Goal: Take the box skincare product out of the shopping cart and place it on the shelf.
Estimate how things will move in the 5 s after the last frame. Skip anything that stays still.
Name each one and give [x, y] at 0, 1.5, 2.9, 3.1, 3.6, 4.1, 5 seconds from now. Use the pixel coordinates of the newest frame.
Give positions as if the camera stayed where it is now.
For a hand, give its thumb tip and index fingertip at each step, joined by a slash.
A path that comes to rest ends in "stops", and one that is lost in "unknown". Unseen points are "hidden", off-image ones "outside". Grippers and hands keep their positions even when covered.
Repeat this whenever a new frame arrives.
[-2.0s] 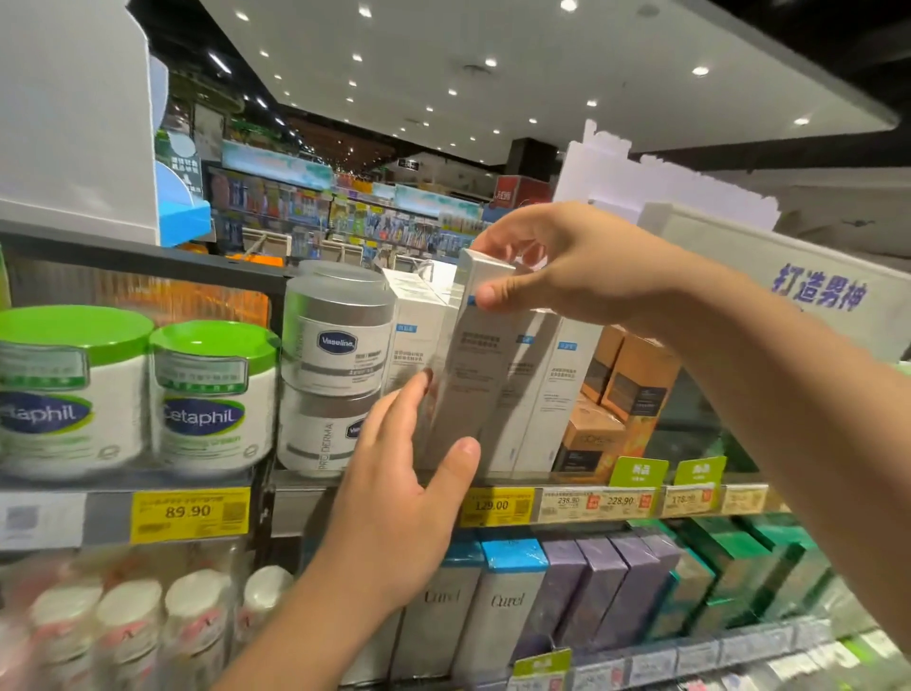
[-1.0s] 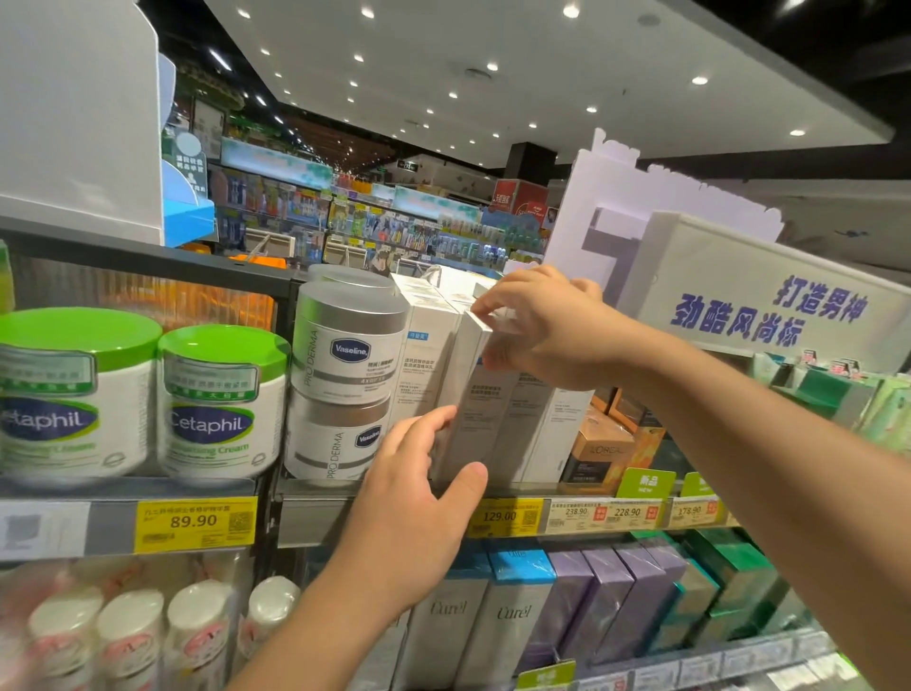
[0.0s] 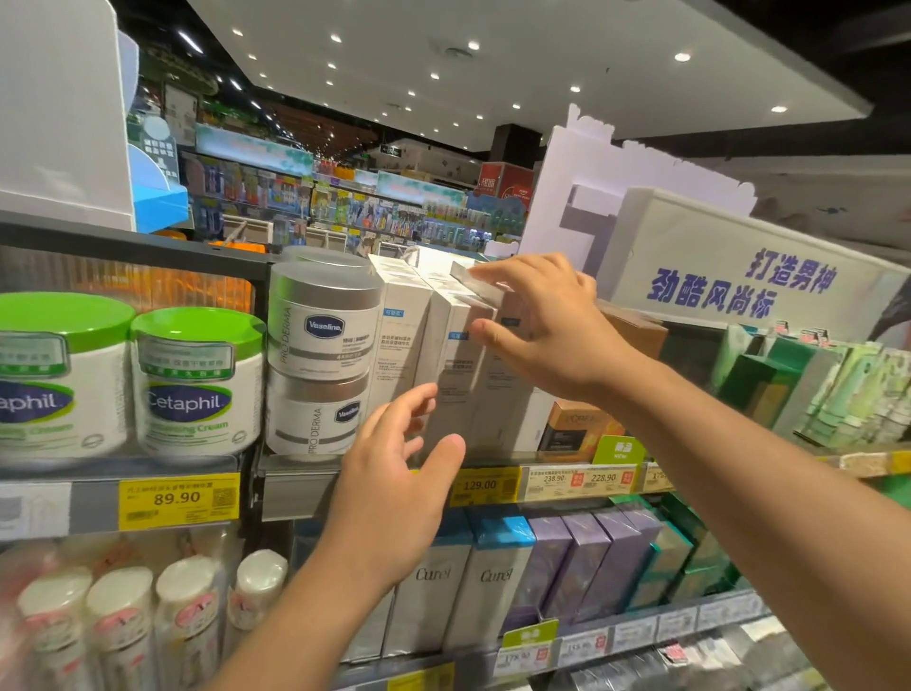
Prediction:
left hand: [450, 434]/[437, 375] outside outside outside outside outside outside
right hand: [471, 314]/[470, 267] outside outside outside outside outside outside

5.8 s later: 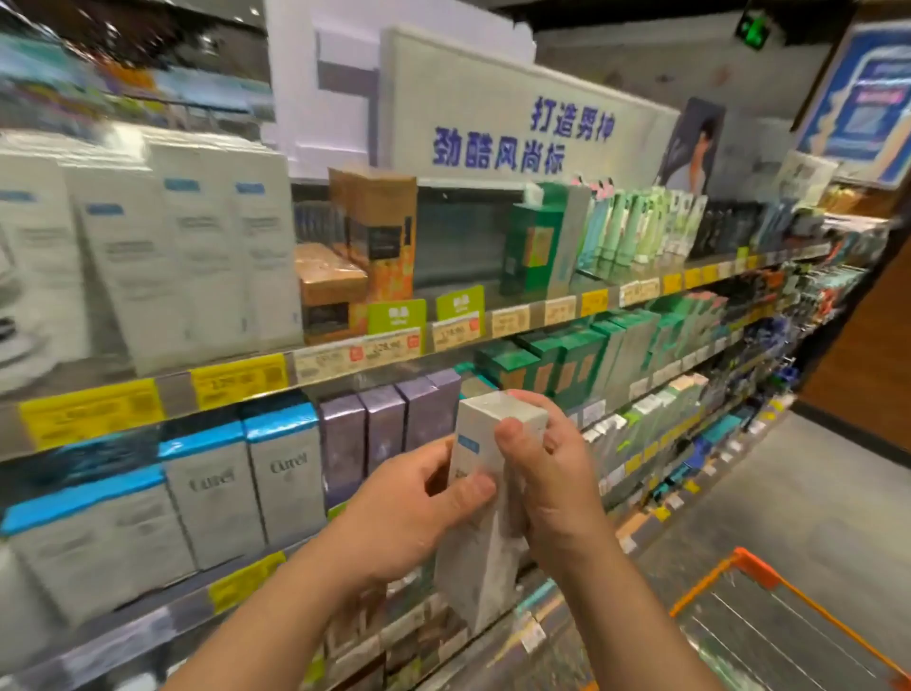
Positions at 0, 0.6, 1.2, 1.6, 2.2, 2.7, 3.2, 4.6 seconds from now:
tall white skincare box with blue label: [488, 513] [167, 407] outside outside outside outside outside outside
left hand: [506, 468]/[499, 462] [198, 356]/[222, 313] outside outside outside outside outside outside
right hand: [484, 434]/[490, 406] [159, 334]/[185, 278] outside outside outside outside outside outside

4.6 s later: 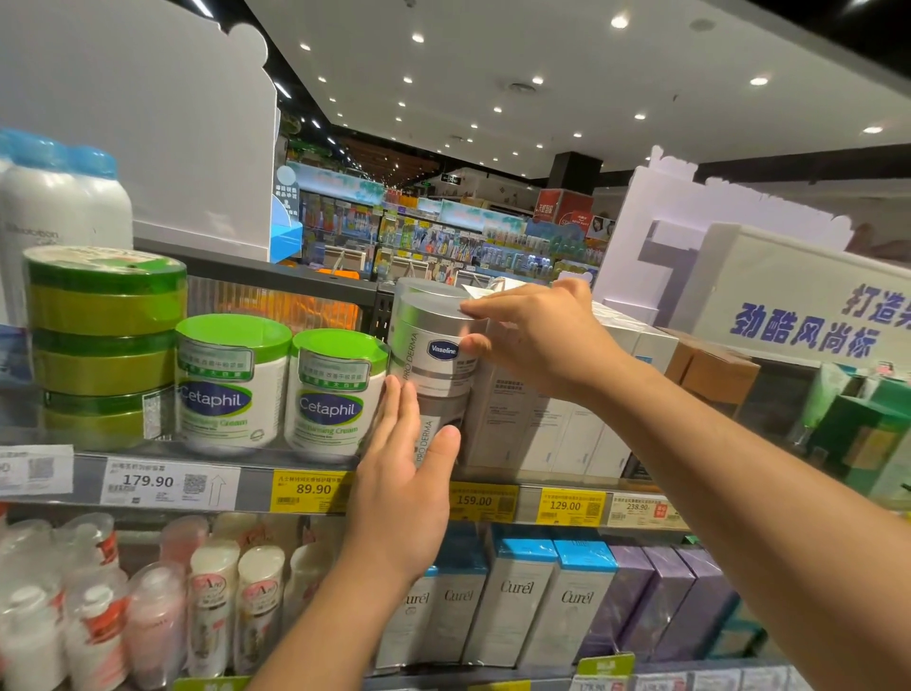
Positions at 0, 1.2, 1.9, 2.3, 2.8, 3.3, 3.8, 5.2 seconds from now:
left hand: [444, 416]/[406, 363] [533, 564]/[496, 473] unknown
right hand: [458, 329]/[459, 301] [565, 504]/[563, 459] unknown

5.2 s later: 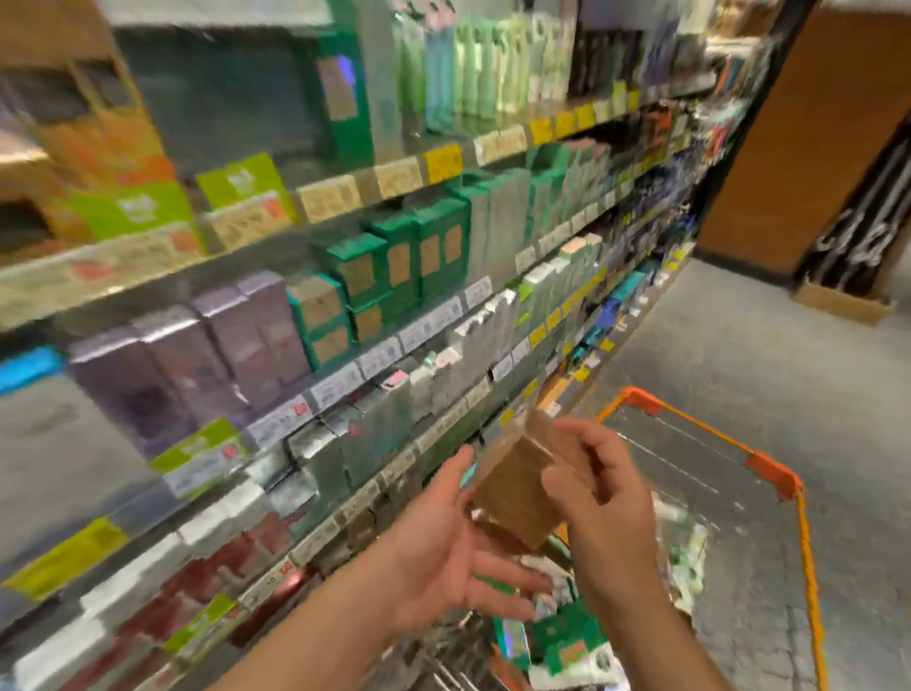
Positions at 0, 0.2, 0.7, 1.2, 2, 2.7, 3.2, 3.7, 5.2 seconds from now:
small bronze L'Oreal box: [530, 484] [425, 460] [71, 394] outside outside outside outside outside outside
left hand: [472, 449]/[530, 498] [381, 437]/[466, 482] [26, 388]/[108, 354] outside outside outside outside outside outside
right hand: [541, 487]/[550, 435] [433, 476]/[433, 405] [101, 372]/[133, 329] [27, 393]/[59, 291] outside/[69, 358] outside outside outside outside

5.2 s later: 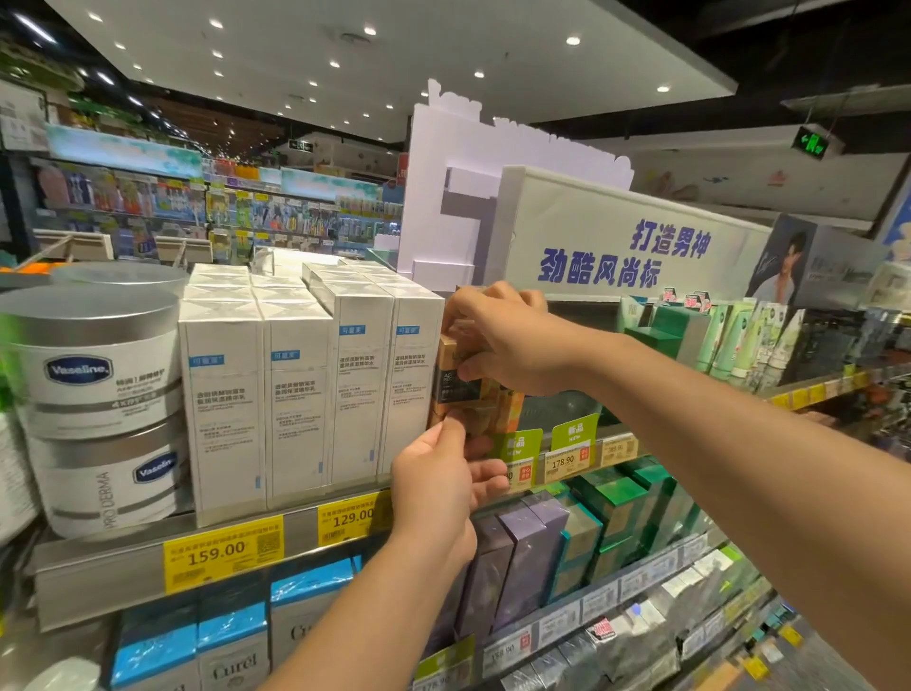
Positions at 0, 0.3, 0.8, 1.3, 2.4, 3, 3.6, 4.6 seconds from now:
left hand: [455, 414]/[471, 412] [467, 425]/[483, 428] [456, 407]/[482, 422] [455, 404]/[481, 419] outside outside outside outside
right hand: [460, 362]/[440, 318] [479, 349]/[467, 308] [489, 397]/[487, 318] [486, 396]/[489, 316] outside unknown

